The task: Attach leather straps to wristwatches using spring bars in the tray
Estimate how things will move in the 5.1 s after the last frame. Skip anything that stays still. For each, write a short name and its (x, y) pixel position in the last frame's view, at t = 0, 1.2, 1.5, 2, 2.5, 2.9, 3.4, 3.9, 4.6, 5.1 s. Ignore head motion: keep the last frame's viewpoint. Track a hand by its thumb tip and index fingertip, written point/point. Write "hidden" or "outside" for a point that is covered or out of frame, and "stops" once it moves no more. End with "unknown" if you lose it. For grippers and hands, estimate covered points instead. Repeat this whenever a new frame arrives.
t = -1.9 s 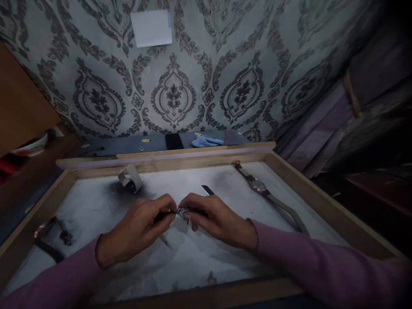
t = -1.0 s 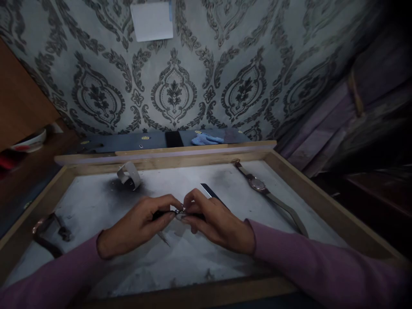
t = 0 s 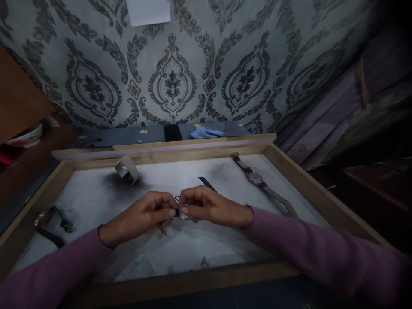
small silver wristwatch with black leather strap: (183, 214) (175, 205) (181, 208) (183, 218) (180, 217) (181, 204) (178, 209) (179, 215) (179, 218) (180, 211)
left hand: (182, 212)/(177, 218) (172, 204)/(165, 210) (175, 206)/(172, 213) (171, 202)/(179, 209) (170, 199)/(181, 207) (174, 191)/(173, 197) (177, 199)/(171, 207) (180, 205)/(173, 212) (179, 196)/(173, 203) (179, 203)/(176, 199)
right hand: (176, 214)/(182, 215) (193, 202)/(208, 209) (185, 195)/(194, 209) (185, 209)/(179, 220) (181, 211)/(178, 206) (180, 197)/(184, 198) (179, 192)/(182, 204) (174, 208)/(185, 208) (173, 213)/(183, 212) (175, 204)/(183, 204)

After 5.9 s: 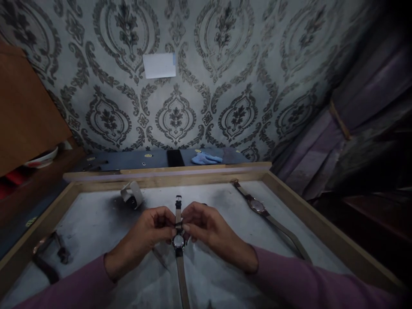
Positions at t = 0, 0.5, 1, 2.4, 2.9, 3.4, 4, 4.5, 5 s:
small silver wristwatch with black leather strap: (178, 241) (178, 239) (178, 239) (180, 234) (183, 230) (184, 231) (183, 226) (186, 230) (182, 236)
left hand: (181, 233)/(175, 228) (179, 230)/(174, 228) (180, 232)/(174, 229) (180, 223)/(174, 223) (182, 225)/(175, 224) (180, 231)/(180, 233) (177, 227)/(176, 231) (179, 230)/(182, 236) (183, 230)/(181, 237)
right hand: (179, 229)/(183, 224) (178, 231)/(182, 228) (176, 236)/(183, 234) (177, 230)/(184, 226) (181, 223)/(186, 223) (182, 226)/(186, 227) (181, 238)/(184, 226) (180, 237)/(186, 234) (193, 232)/(185, 242)

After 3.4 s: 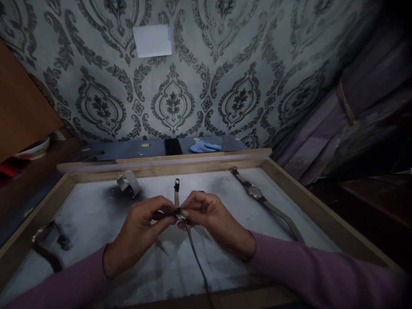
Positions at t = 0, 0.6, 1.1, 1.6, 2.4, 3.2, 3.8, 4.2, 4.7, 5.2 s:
left hand: (177, 217)/(177, 219) (174, 213)/(173, 217) (175, 216)/(179, 222) (180, 217)/(178, 223) (175, 206)/(171, 216) (175, 207)/(173, 215) (179, 212)/(175, 216) (177, 211)/(175, 214) (176, 206)/(173, 205) (177, 207)/(175, 208)
right hand: (178, 213)/(183, 213) (177, 223)/(181, 212) (177, 223)/(183, 220) (190, 218)/(182, 227) (175, 217)/(174, 217) (173, 216)/(176, 220) (172, 217)/(177, 219) (174, 212)/(176, 212) (177, 204)/(181, 204) (175, 208)/(180, 209)

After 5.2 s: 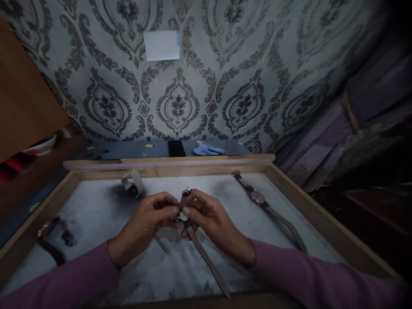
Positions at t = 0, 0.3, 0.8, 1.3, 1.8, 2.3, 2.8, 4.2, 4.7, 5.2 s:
small silver wristwatch with black leather strap: (183, 216) (183, 216) (183, 214) (181, 215) (183, 213) (185, 209) (185, 208) (187, 214) (186, 216) (181, 213)
left hand: (182, 208)/(179, 209) (182, 211)/(179, 208) (183, 210)/(180, 206) (183, 213)/(179, 205) (181, 209)/(178, 207) (188, 217)/(185, 214) (189, 213)/(186, 217) (182, 222)/(178, 219) (180, 222)/(177, 220) (180, 215)/(175, 218)
right hand: (180, 209)/(185, 211) (180, 208)/(185, 211) (181, 206)/(185, 208) (181, 211)/(184, 202) (184, 211)/(186, 211) (191, 209)/(184, 207) (193, 208)/(185, 213) (182, 221)/(185, 213) (181, 224)/(183, 215) (193, 219)/(190, 217)

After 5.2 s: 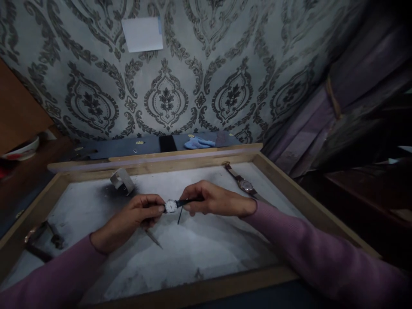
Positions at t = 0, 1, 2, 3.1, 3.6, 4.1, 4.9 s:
left hand: (169, 208)/(165, 212) (171, 204)/(170, 212) (173, 212)/(179, 214) (174, 206)/(167, 221) (173, 203)/(167, 216) (164, 203)/(165, 206) (160, 201)/(156, 197)
right hand: (181, 212)/(180, 209) (179, 207)/(175, 212) (179, 212)/(183, 218) (185, 198)/(184, 188) (190, 190)/(191, 182) (190, 184)/(192, 180) (198, 195)/(193, 193)

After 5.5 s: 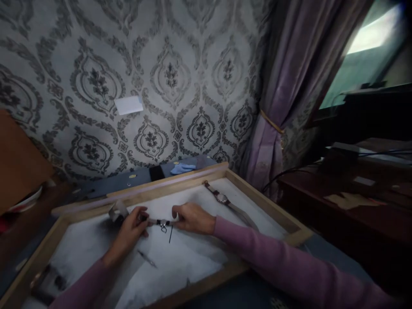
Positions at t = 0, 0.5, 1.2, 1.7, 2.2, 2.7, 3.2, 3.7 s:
small silver wristwatch with black leather strap: (163, 222) (162, 225) (161, 224) (161, 226) (161, 227) (161, 229) (162, 230) (162, 233)
left hand: (152, 221)/(148, 212) (145, 224)/(148, 210) (146, 224)/(156, 215) (152, 225)/(158, 225) (152, 225)/(159, 227) (153, 227)/(159, 227) (157, 230)/(159, 232) (158, 230)/(159, 234)
right hand: (174, 227)/(173, 220) (169, 230)/(175, 228) (175, 232)/(175, 232) (177, 229)/(176, 230) (177, 230)/(176, 229) (176, 230)/(175, 230) (172, 231)/(172, 231) (174, 235)/(170, 231)

